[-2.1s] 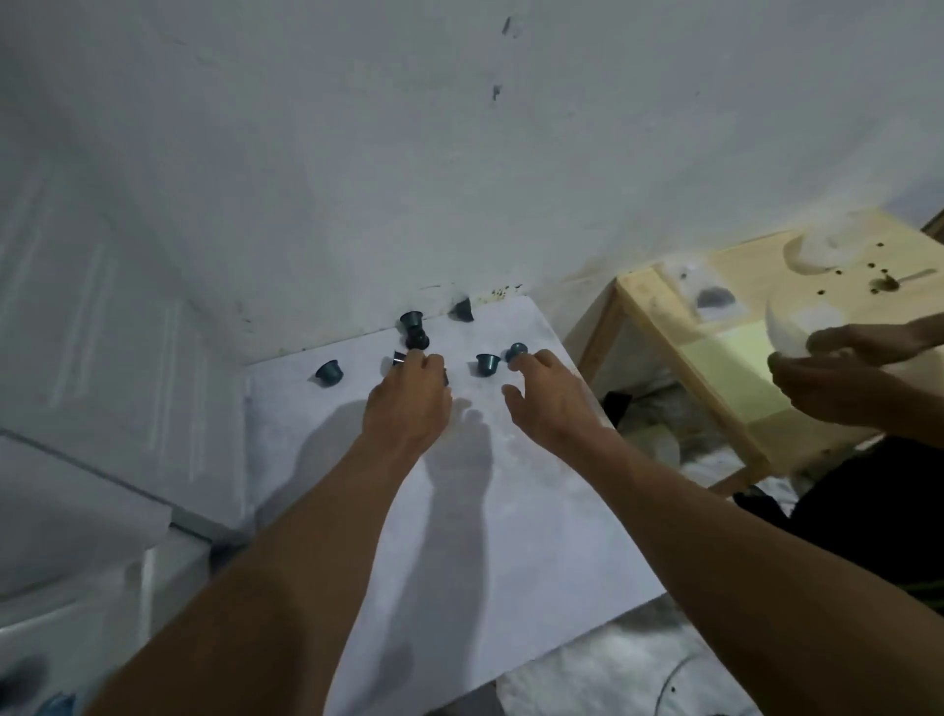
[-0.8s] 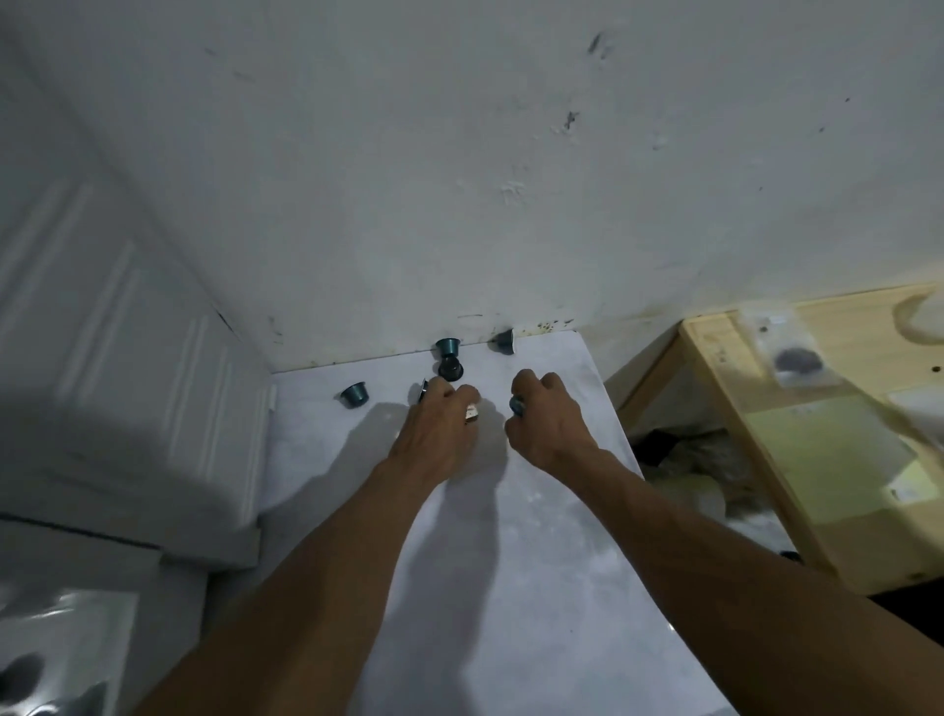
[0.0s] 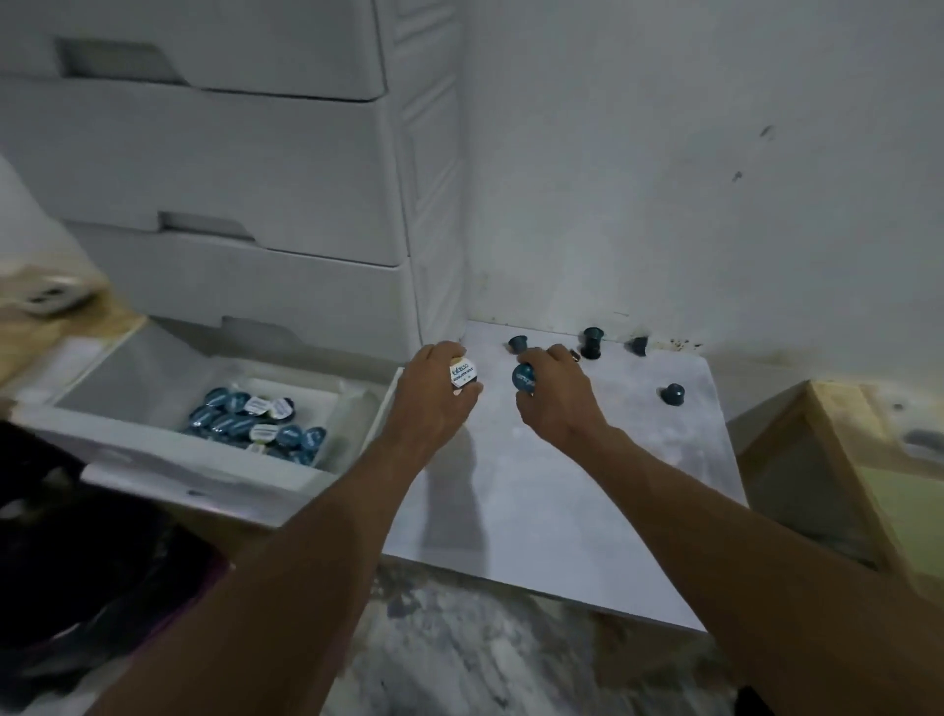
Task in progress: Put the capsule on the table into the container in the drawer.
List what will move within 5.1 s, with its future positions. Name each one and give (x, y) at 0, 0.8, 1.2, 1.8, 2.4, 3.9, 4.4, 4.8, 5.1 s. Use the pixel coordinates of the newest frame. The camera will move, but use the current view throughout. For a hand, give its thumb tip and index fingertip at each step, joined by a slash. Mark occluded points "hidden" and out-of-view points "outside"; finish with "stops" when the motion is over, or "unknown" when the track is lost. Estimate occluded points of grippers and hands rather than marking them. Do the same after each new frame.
white-lidded coffee capsule: (462, 372) (192, 388) (233, 369) (280, 378) (304, 400) (302, 411) stops
blue-lidded coffee capsule: (524, 378) (287, 397) (295, 379) (326, 391) (333, 407) (323, 413) stops
left hand: (477, 386)/(462, 354) (206, 400)/(193, 374) (238, 380)/(238, 356) (273, 388)/(289, 371) (292, 409)/(314, 388) (293, 403)/(313, 385) (259, 355)/(269, 337) (288, 373)/(299, 356) (411, 394)/(424, 371)
right hand: (525, 393)/(523, 359) (271, 411)/(283, 378) (283, 393)/(288, 369) (311, 400)/(323, 372) (318, 413)/(326, 390) (315, 402)/(326, 388) (328, 375)/(347, 367) (362, 418)/(391, 414) (470, 436)/(501, 433)

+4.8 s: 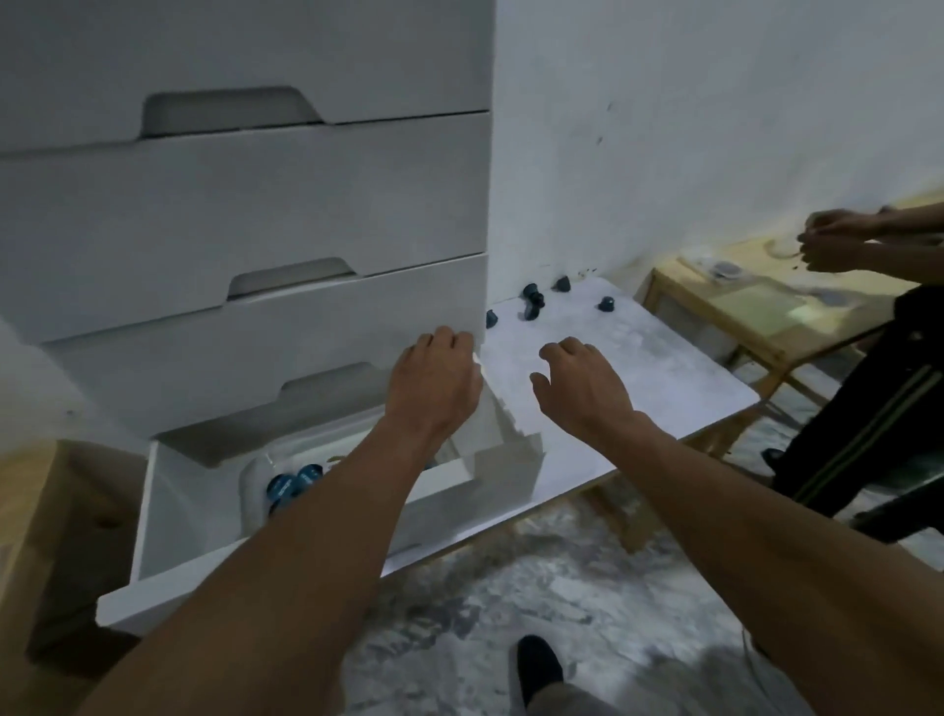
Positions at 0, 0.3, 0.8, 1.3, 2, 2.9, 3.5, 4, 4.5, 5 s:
blue-lidded coffee capsule: (531, 312) (531, 312) (531, 312) (536, 308) (542, 303) (570, 288) (425, 399) (301, 451) (276, 452) (279, 448)
blue-lidded coffee capsule: (606, 304) (606, 304) (606, 304) (606, 304) (587, 301) (597, 277) (479, 365) (369, 412) (314, 427) (305, 434)
left hand: (470, 365)/(460, 352) (568, 333)/(558, 317) (614, 305)/(607, 300) (565, 293)/(559, 288) (550, 306)/(541, 305) (577, 289)/(556, 274) (444, 406)/(411, 388) (316, 462)/(292, 430) (287, 462)/(271, 436) (283, 461)/(282, 435)
right hand: (539, 371)/(549, 361) (611, 345)/(620, 337) (657, 301)/(659, 298) (616, 288)/(614, 287) (587, 301)/(589, 302) (589, 290)/(593, 278) (472, 384)/(464, 358) (374, 430)/(355, 403) (323, 442)/(306, 423) (318, 448)/(310, 433)

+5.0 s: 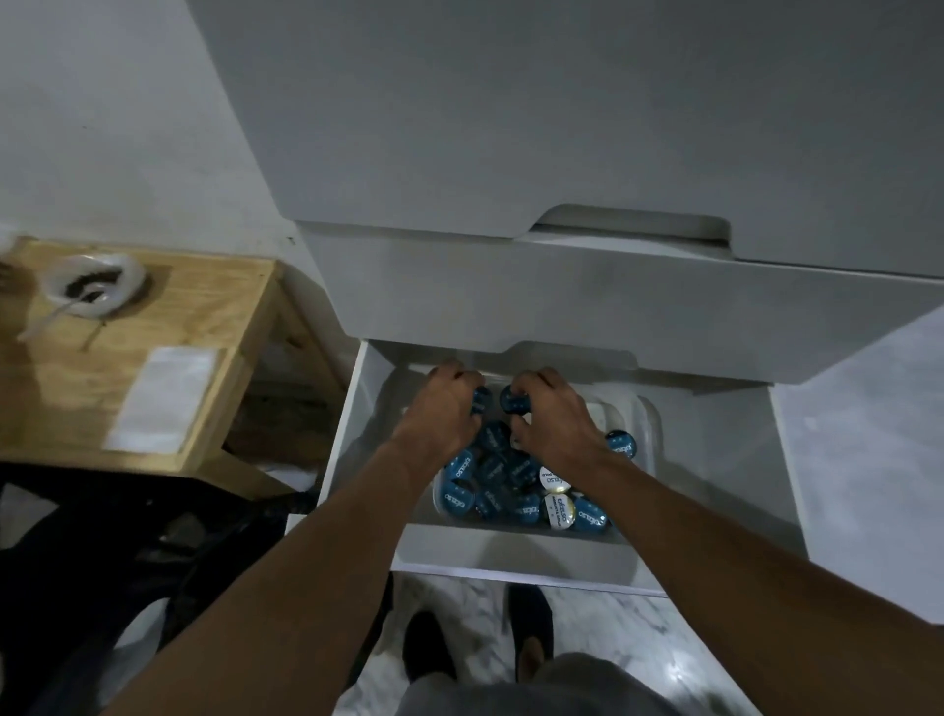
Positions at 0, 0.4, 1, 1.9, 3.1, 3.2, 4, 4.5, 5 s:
blue-lidded coffee capsule: (515, 400) (510, 401) (509, 400) (499, 398) stops
white-lidded coffee capsule: (764, 305) (764, 305) (764, 305) (764, 305) (764, 305) (764, 305) (763, 299) (762, 296) (816, 302)
blue-lidded coffee capsule: (847, 303) (847, 303) (847, 303) (847, 303) (847, 303) (847, 303) (847, 303) (840, 303) (847, 322)
left hand: (476, 412)/(482, 377) (475, 405)/(483, 376) (474, 402)/(480, 397) (463, 402)/(470, 395) outside outside (869, 309)/(861, 301) (793, 307)/(775, 296) (795, 308)/(794, 309)
right hand: (518, 416)/(514, 391) (514, 419)/(512, 392) (525, 415)/(508, 395) (514, 407)/(499, 392) outside outside outside (867, 291)/(854, 284) (874, 311)/(866, 305)

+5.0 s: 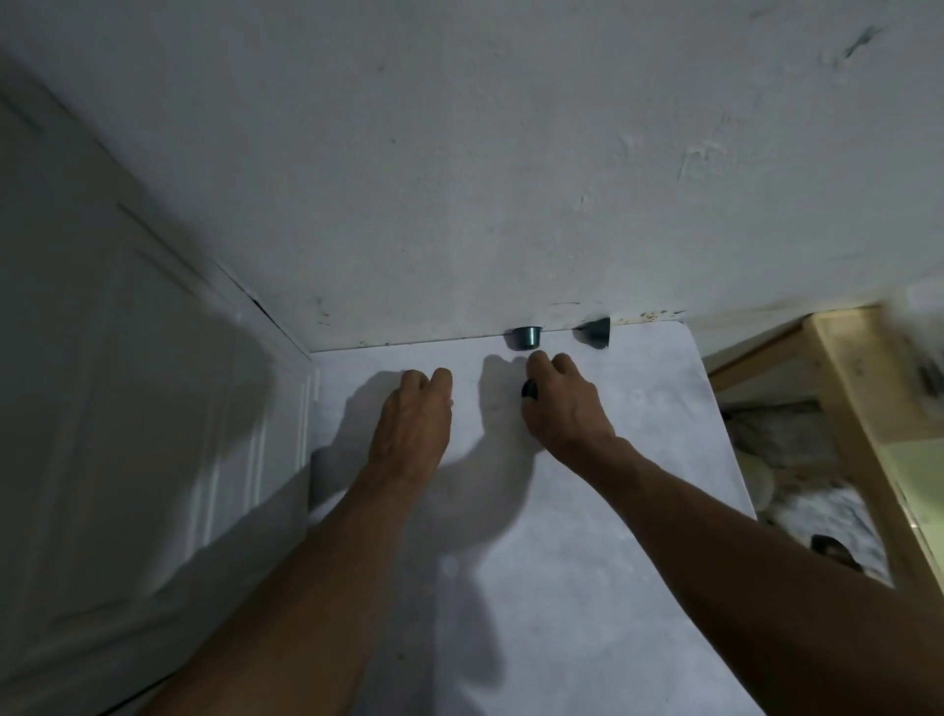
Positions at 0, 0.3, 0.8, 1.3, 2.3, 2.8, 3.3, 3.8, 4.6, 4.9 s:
white-lidded coffee capsule: (429, 409) (443, 435) (476, 495) outside outside outside outside outside outside outside
blue-lidded coffee capsule: (529, 390) (552, 408) (571, 479) outside outside outside outside (17, 696) (8, 701) (6, 704)
left hand: (442, 396)/(439, 399) (459, 400)/(457, 394) (520, 535)/(476, 467) outside outside outside outside outside outside outside
right hand: (535, 387)/(534, 374) (561, 418)/(557, 406) (577, 507)/(587, 470) outside outside outside outside outside outside outside

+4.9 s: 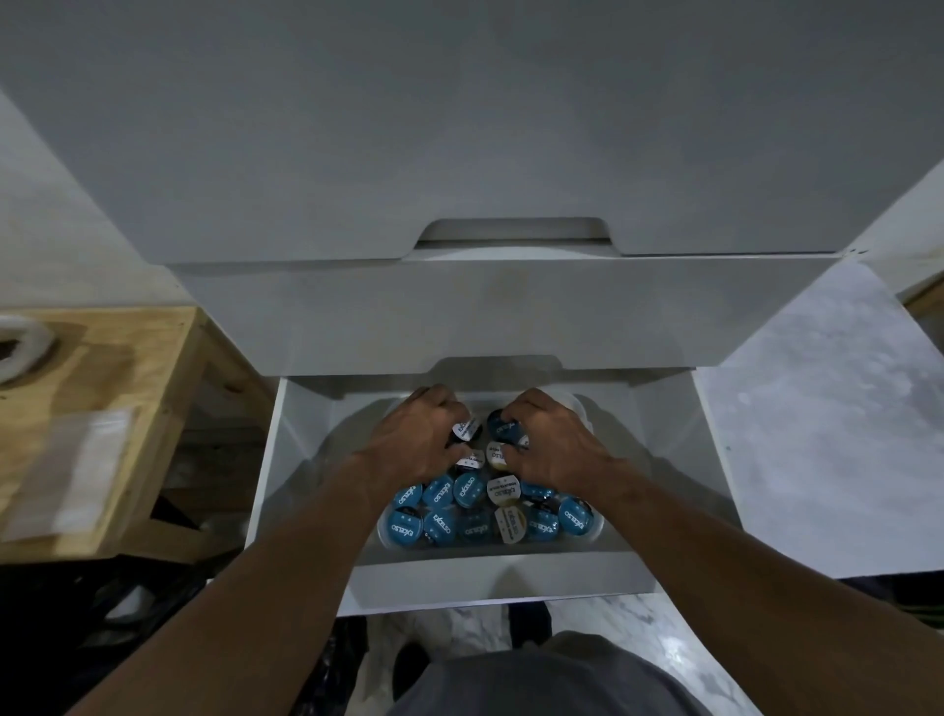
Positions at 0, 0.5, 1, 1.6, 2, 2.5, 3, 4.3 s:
white-lidded coffee capsule: (785, 268) (785, 268) (785, 268) (785, 268) (785, 268) (785, 268) (785, 268) (771, 254)
left hand: (471, 446)/(469, 410) (476, 453)/(472, 410) (473, 448)/(476, 413) (474, 454)/(471, 429) (477, 439)/(474, 408) (707, 424)/(700, 390) outside (781, 253)/(758, 256)
right hand: (503, 449)/(502, 414) (500, 450)/(503, 409) (498, 445)/(496, 408) (498, 447)/(495, 421) (509, 436)/(511, 402) (772, 423)/(791, 396) outside (819, 255)/(824, 259)

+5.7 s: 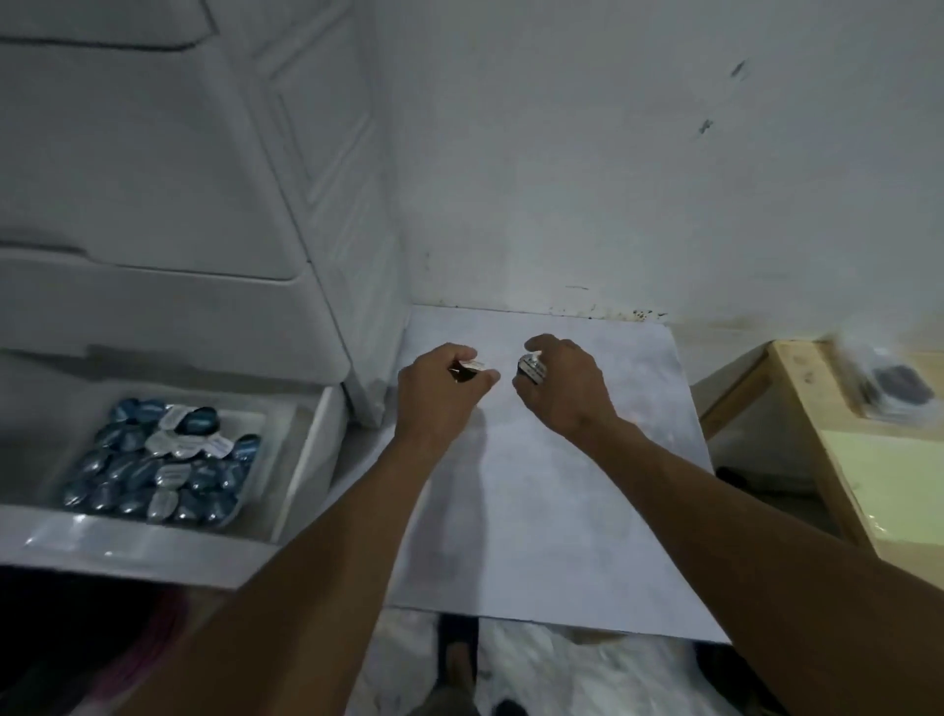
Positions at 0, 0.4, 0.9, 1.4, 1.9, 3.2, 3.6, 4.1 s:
white-lidded coffee capsule: (468, 369) (241, 428) (71, 432) (185, 417) (200, 412) (224, 421) stops
white-lidded coffee capsule: (531, 368) (335, 424) (151, 444) (226, 419) (232, 415) (244, 415) (218, 416) (90, 456)
left hand: (496, 370)/(477, 355) (257, 440)/(249, 424) (80, 450)/(78, 429) (179, 437)/(189, 403) (193, 423)/(205, 392) (213, 424)/(229, 402) (183, 428)/(196, 403) outside/(20, 464)
right hand: (517, 376)/(528, 345) (320, 440)/(325, 398) (144, 460)/(154, 416) (223, 438)/(230, 402) (233, 428)/(246, 394) (246, 427)/(261, 407) (224, 423)/(246, 403) (66, 496)/(103, 474)

